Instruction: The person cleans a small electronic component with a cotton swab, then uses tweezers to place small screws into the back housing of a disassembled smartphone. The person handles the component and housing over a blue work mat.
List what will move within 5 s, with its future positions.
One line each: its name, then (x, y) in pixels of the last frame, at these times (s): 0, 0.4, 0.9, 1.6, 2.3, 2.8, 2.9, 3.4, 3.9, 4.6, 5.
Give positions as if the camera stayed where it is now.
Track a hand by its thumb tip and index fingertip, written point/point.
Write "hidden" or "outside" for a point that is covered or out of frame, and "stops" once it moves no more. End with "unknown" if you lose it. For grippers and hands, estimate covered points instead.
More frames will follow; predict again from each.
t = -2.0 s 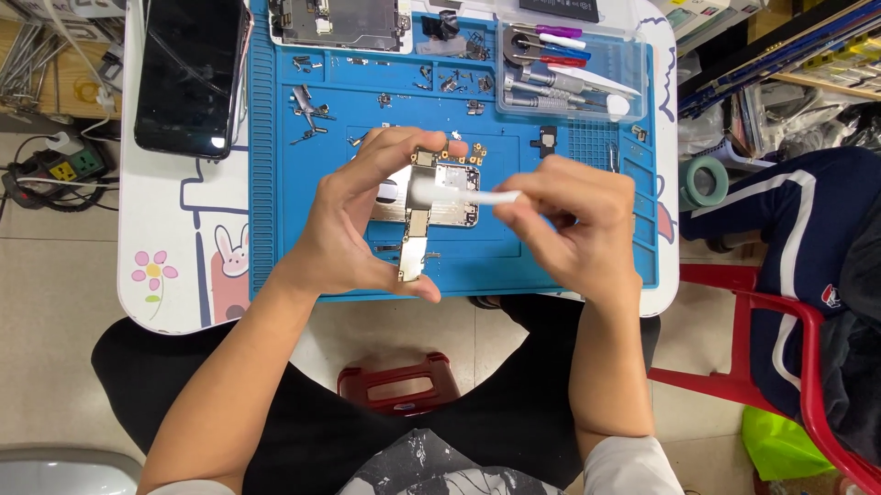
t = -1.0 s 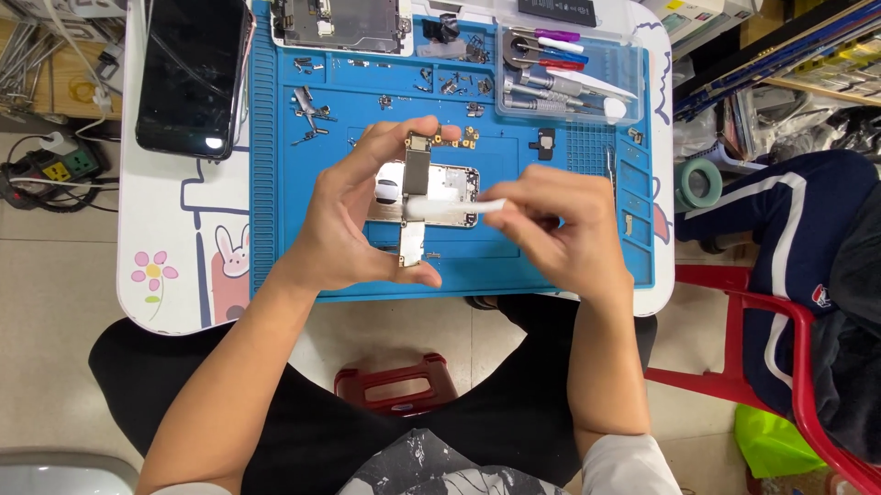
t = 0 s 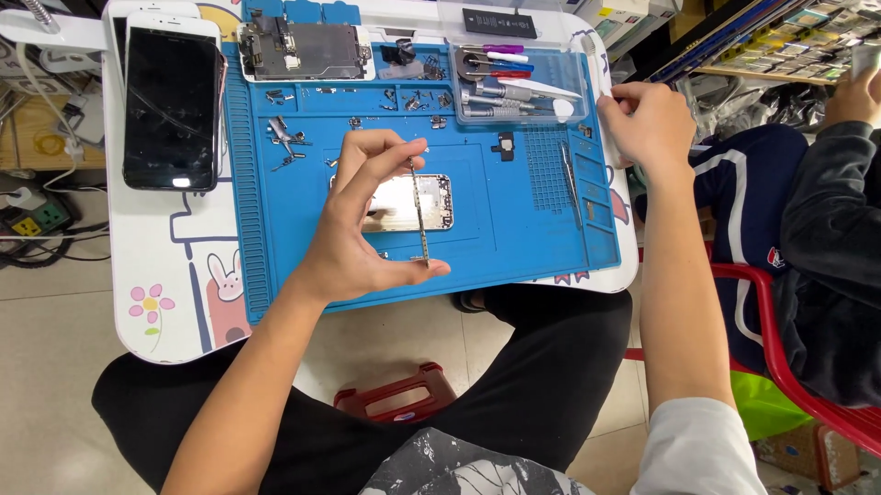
phone logic board: (420, 213) (437, 207) (472, 195) (484, 194) (479, 195) (475, 181) stops
gold phone back housing: (398, 203) (398, 203) (398, 203) (398, 203) (398, 203) (400, 197) (402, 197) (407, 194) (400, 242) (399, 203) (356, 230)
curved metal tweezers: (570, 180) (570, 180) (570, 180) (570, 180) (570, 180) (570, 180) (570, 180) (570, 180) (570, 180) (568, 177) (489, 164)
left hand: (450, 264)/(425, 149) (452, 256)/(438, 156) (456, 246)/(455, 167) (428, 207)/(424, 162) (417, 214)/(410, 179) (397, 243)/(389, 184) (396, 244)/(393, 183) (402, 224)/(412, 169) (428, 210)/(432, 153) (388, 171)/(380, 148) (396, 183)/(404, 182)
right hand: (611, 99)/(601, 104) (623, 88)/(624, 79) (468, 171)/(471, 152) (471, 152)/(474, 157) (466, 153)/(469, 155) (523, 130)/(520, 138) (540, 124)/(537, 132) (469, 187)/(469, 185) (448, 200)/(430, 182) (570, 171)/(578, 174) (502, 168)/(503, 166)

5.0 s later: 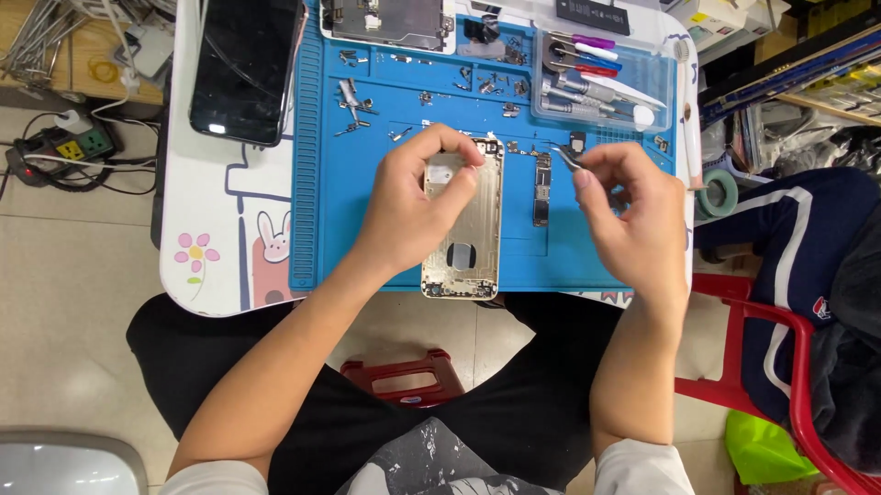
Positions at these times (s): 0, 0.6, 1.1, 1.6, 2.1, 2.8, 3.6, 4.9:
gold phone back housing: (463, 220) (446, 224) (465, 225) (461, 222) (453, 215) (438, 213) (468, 218) (451, 219)
curved metal tweezers: (578, 165) (389, 71) (387, 70) (392, 69) (389, 67) (547, 96) (531, 174) (523, 176)
left hand: (472, 169)/(481, 170) (461, 169)/(462, 151) (481, 174)/(487, 160) (480, 172)/(485, 158) (471, 165)/(476, 151) (458, 151)/(456, 136) (474, 169)/(490, 152) (468, 158)/(476, 150)
right hand: (582, 171)/(583, 168) (379, 67)/(382, 71) (372, 63)/(380, 72) (383, 64)/(389, 70) (378, 63)/(381, 69) (531, 89)/(527, 89) (535, 168)/(527, 172) (525, 173)/(520, 169)

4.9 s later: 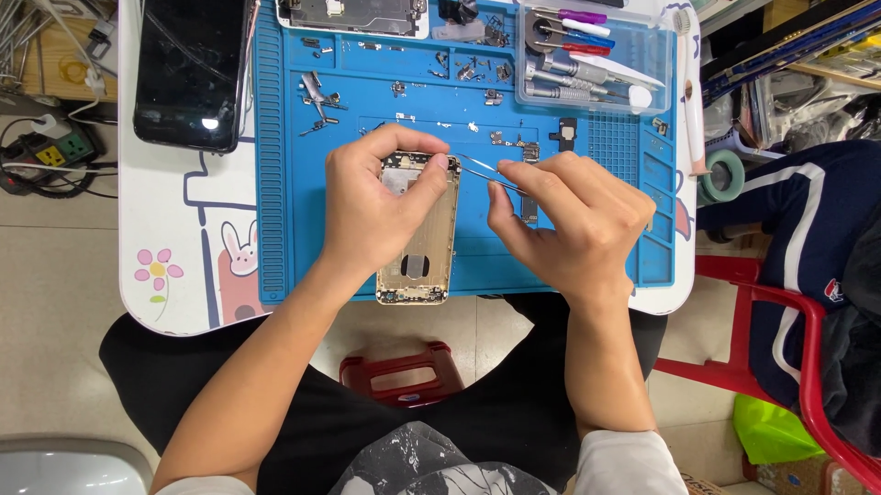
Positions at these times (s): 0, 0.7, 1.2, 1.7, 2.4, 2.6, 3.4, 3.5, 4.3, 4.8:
gold phone back housing: (418, 230) (418, 230) (416, 230) (415, 229) (417, 229) (414, 229) (409, 231) (407, 242) (419, 260) (427, 245)
curved metal tweezers: (498, 177) (496, 180) (495, 179) (501, 179) (500, 176) (533, 161) (525, 134) (504, 124) (357, 60) (465, 70)
left hand: (439, 159)/(446, 150) (443, 157)/(450, 151) (444, 160)/(450, 155) (445, 161)/(449, 155) (438, 157)/(443, 150) (432, 155)/(436, 147) (421, 145)/(435, 140) (429, 153)/(442, 154) (447, 178)/(462, 193) (438, 176)/(469, 185)
right hand: (501, 173)/(494, 170) (495, 173)/(489, 172) (497, 173)/(488, 174) (501, 170)/(493, 170) (502, 169)/(494, 166) (522, 158)/(519, 147) (511, 130)/(509, 116) (488, 115)/(483, 109) (351, 55)/(348, 56) (455, 70)/(453, 65)

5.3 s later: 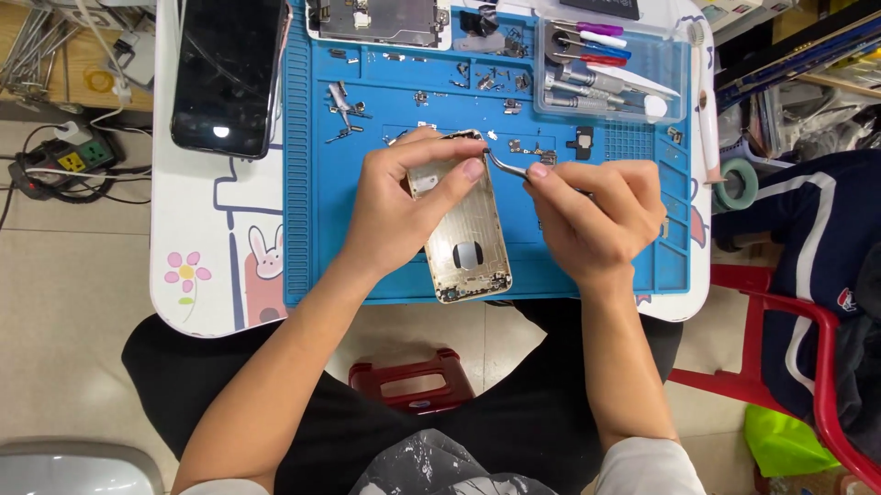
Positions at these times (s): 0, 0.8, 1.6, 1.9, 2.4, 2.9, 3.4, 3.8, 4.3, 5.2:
gold phone back housing: (458, 217) (463, 227) (462, 224) (465, 222) (463, 224) (449, 236) (462, 236) (463, 244) (458, 239) (455, 228)
curved metal tweezers: (522, 172) (535, 186) (532, 189) (533, 190) (531, 187) (539, 175) (532, 185) stops
left hand: (483, 167)/(490, 149) (488, 176)/(495, 168) (486, 175)/(495, 168) (486, 177)/(499, 173) (480, 177)/(496, 169) (450, 177)/(479, 148) (471, 169)/(485, 172) (481, 169)/(500, 179) (485, 178)/(491, 186) (480, 175)/(487, 177)
right hand: (539, 161)/(526, 169) (536, 185)/(533, 176) (531, 187)/(526, 179) (535, 189)/(531, 183) (537, 189)/(537, 186) (545, 179)/(542, 173) (534, 186)/(532, 181) (531, 190)/(531, 182) stops

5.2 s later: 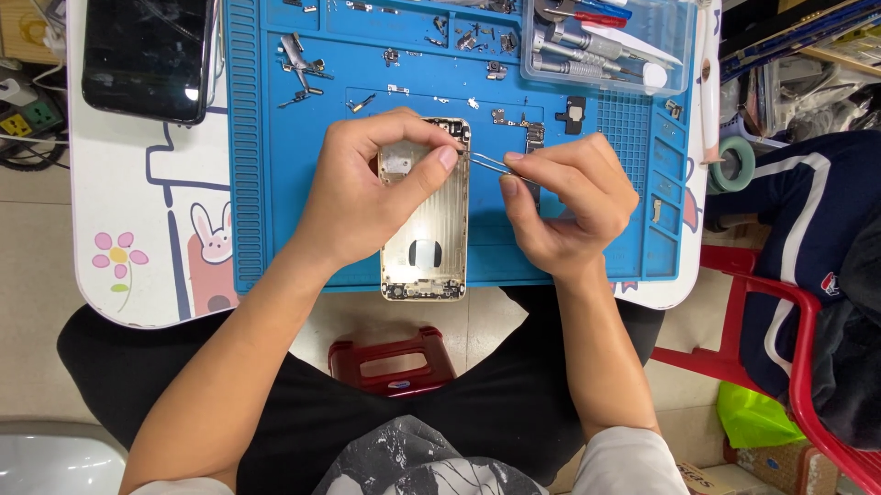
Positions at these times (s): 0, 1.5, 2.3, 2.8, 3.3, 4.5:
gold phone back housing: (424, 210) (422, 219) (416, 218) (414, 223) stops
curved metal tweezers: (507, 168) (494, 163) (489, 167) (492, 171) (490, 170) (486, 163)
left hand: (452, 150)/(461, 153) (433, 156)/(452, 131) (436, 141)/(451, 139) (436, 145)/(451, 140) stops
right hand: (509, 173)/(511, 165) (496, 162)/(500, 159) (492, 162)/(492, 161) (491, 169)/(498, 165) (490, 169)/(496, 166) (488, 163)/(488, 151)

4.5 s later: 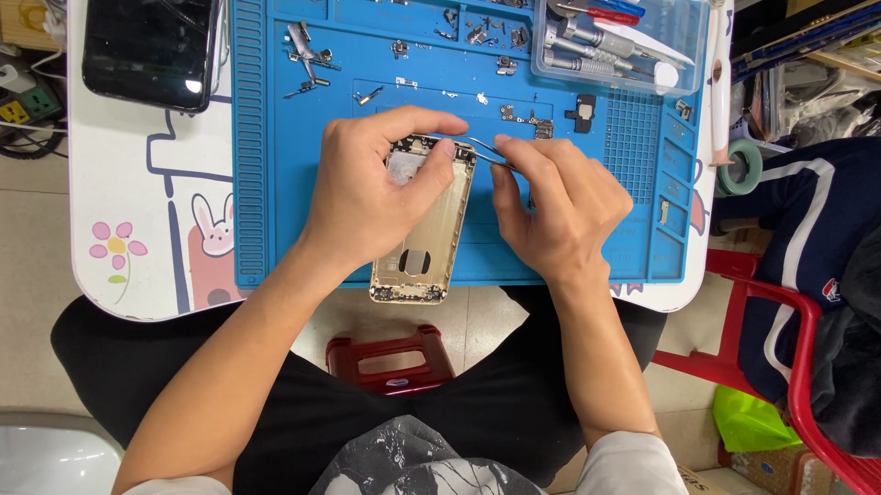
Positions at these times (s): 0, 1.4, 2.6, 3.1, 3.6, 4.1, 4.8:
gold phone back housing: (420, 220) (427, 224) (426, 226) (422, 200) (420, 192) (430, 186) (493, 276)
curved metal tweezers: (498, 157) (493, 166) (494, 169) (545, 148) (616, 165) (639, 236) (663, 259)
left hand: (450, 142)/(467, 133) (460, 159)/(477, 151) (460, 161)/(477, 155) (424, 117)/(443, 102) (415, 107)/(431, 86) (431, 95)/(409, 128) (523, 217)/(513, 188)
right hand: (501, 157)/(500, 144) (501, 164)/(496, 160) (508, 164)/(500, 167) (537, 149)/(533, 133) (605, 171)/(604, 148) (640, 240)/(646, 220) (521, 419)/(514, 418)

